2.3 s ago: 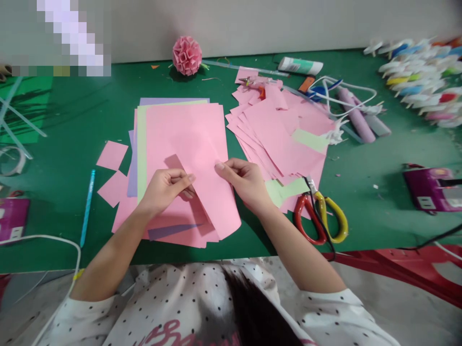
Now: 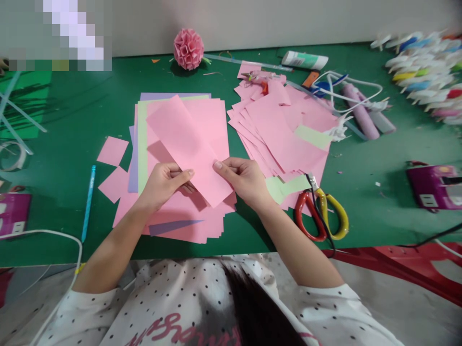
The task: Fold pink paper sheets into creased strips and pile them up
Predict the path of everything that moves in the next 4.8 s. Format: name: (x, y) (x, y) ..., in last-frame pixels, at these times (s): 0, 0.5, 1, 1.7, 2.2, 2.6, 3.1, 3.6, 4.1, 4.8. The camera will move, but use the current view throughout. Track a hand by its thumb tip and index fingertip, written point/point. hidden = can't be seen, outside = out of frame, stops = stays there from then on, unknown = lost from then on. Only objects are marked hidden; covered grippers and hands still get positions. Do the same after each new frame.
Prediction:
folded pink paper sheet: (191, 152) (182, 140) (184, 146) (191, 146) (203, 157) (202, 154) (203, 159) (204, 157) (203, 156) (195, 153)
left hand: (200, 172)/(197, 180) (198, 168)/(192, 179) (197, 166)/(191, 179) (195, 178)/(194, 156) (191, 174)/(197, 151) (196, 183)/(198, 153) (196, 183)/(197, 164) (195, 184)/(199, 164) (196, 182)/(198, 165) (180, 166)/(182, 158)
right hand: (212, 162)/(220, 178) (217, 162)/(219, 173) (215, 162)/(215, 171) (204, 174)/(200, 165) (190, 211)/(190, 190) (208, 180)/(203, 181) (193, 143)/(192, 149) (195, 120)/(192, 127) (191, 109)/(188, 114) (230, 141)/(233, 139)

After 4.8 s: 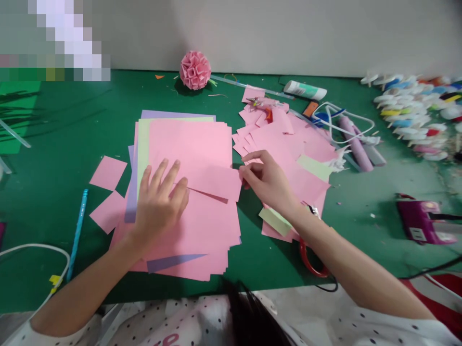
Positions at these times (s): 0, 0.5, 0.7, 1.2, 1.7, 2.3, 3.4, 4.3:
folded pink paper sheet: (201, 179) (193, 182) (192, 180) (188, 179) (187, 177) (187, 180) (217, 88) (197, 175)
left hand: (185, 192)/(187, 183) (201, 209)/(205, 190) (205, 224)/(212, 212) (217, 241)/(213, 218) (219, 243)/(212, 222) (217, 242)/(212, 222) (211, 237)/(212, 218) (206, 229)/(210, 209)
right hand: (238, 168)/(241, 166) (216, 219)/(217, 215) (220, 211)/(216, 213) (214, 195)/(212, 200) (207, 167)/(208, 178) (202, 144)/(200, 150) (248, 74)/(247, 84) (210, 201)/(207, 205)

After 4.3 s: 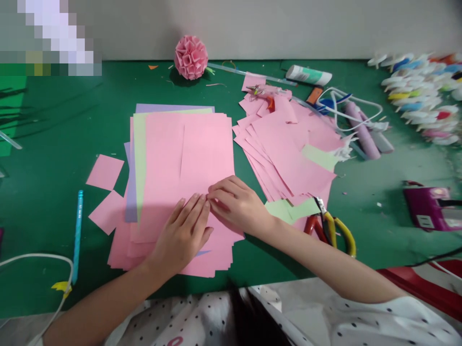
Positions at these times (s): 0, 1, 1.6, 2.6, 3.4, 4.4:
folded pink paper sheet: (196, 171) (196, 170) (198, 169) (238, 113) (210, 165) (210, 163)
left hand: (208, 226)/(211, 205) (209, 225)/(209, 207) (209, 226)/(209, 207) (206, 222)/(212, 204) (207, 221)/(206, 198) (217, 234)/(216, 211)
right hand: (212, 197)/(208, 202) (214, 151)/(213, 161) (216, 129)/(212, 135) (236, 189)/(234, 183) (213, 195)/(202, 194) (202, 171)/(200, 180)

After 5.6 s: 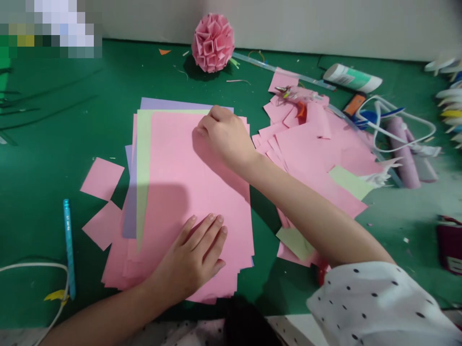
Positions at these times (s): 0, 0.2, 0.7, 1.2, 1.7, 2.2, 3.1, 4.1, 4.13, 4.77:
folded pink paper sheet: (220, 185) (221, 182) (217, 190) (205, 190) (206, 198) (200, 215) (194, 212) (227, 213) (239, 208) (202, 204)
left hand: (223, 257)/(225, 229) (224, 257)/(226, 230) (200, 238)/(213, 227) (192, 221)/(191, 200) (190, 221)/(187, 195) (184, 227)/(200, 229) (170, 219)/(190, 229) (160, 212)/(169, 219) (158, 209)/(165, 216) (197, 228)/(191, 231)
right hand: (207, 126)/(200, 134) (206, 119)/(198, 126) (212, 151)/(213, 144) (214, 189)/(219, 161) (211, 196)/(217, 163) (216, 222)/(208, 221) (292, 203)/(289, 209) (291, 220)/(281, 224) (296, 219)/(287, 222) (218, 231)/(216, 199)

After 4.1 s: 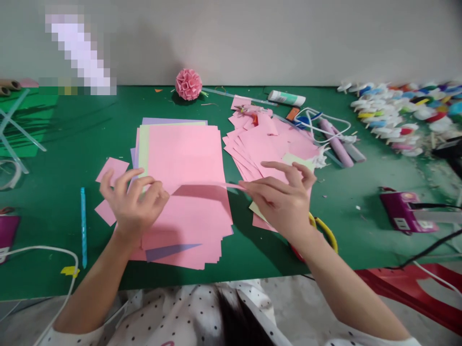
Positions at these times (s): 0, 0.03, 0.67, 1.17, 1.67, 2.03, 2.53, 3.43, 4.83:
folded pink paper sheet: (203, 183) (213, 180) (187, 181) (173, 191) (184, 191) (179, 187) (183, 188) (175, 179) (186, 181)
left hand: (157, 187)/(162, 190) (155, 185)/(160, 188) (183, 196)/(180, 202) (190, 206)/(184, 202) (180, 198)/(181, 176) (184, 200)/(180, 181) (185, 203)/(181, 182) (183, 198)/(185, 190) (177, 200)/(186, 200)
right hand: (248, 184)/(242, 188) (250, 182)/(245, 185) (198, 198)/(199, 181) (178, 226)/(189, 183) (192, 210)/(205, 173) (201, 213)/(199, 174) (218, 190)/(220, 170) (201, 198)/(198, 174) (211, 195)/(203, 195)

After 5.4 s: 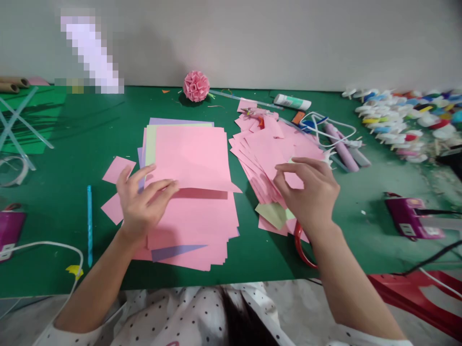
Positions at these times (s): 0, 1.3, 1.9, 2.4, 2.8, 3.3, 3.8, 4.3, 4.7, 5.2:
folded pink paper sheet: (191, 176) (191, 180) (198, 182) (194, 186) (192, 188) (197, 186) (188, 197) (253, 200) (198, 207) (180, 193)
left hand: (177, 191)/(181, 190) (174, 196)/(179, 203) (188, 197)/(196, 197) (184, 195)/(191, 196) (177, 190)/(185, 193) (184, 194)/(189, 193) (188, 206)/(192, 211) (168, 190)/(173, 195) (185, 220)/(190, 200) (192, 219)/(195, 214)
right hand: (278, 172)/(271, 171) (248, 190)/(233, 192) (212, 196)/(204, 197) (206, 193)/(202, 199) (257, 189)/(254, 194) (214, 195)/(207, 194) (206, 204)/(197, 210) (277, 204)/(271, 205) (219, 212)/(219, 200) (191, 241)/(192, 202)

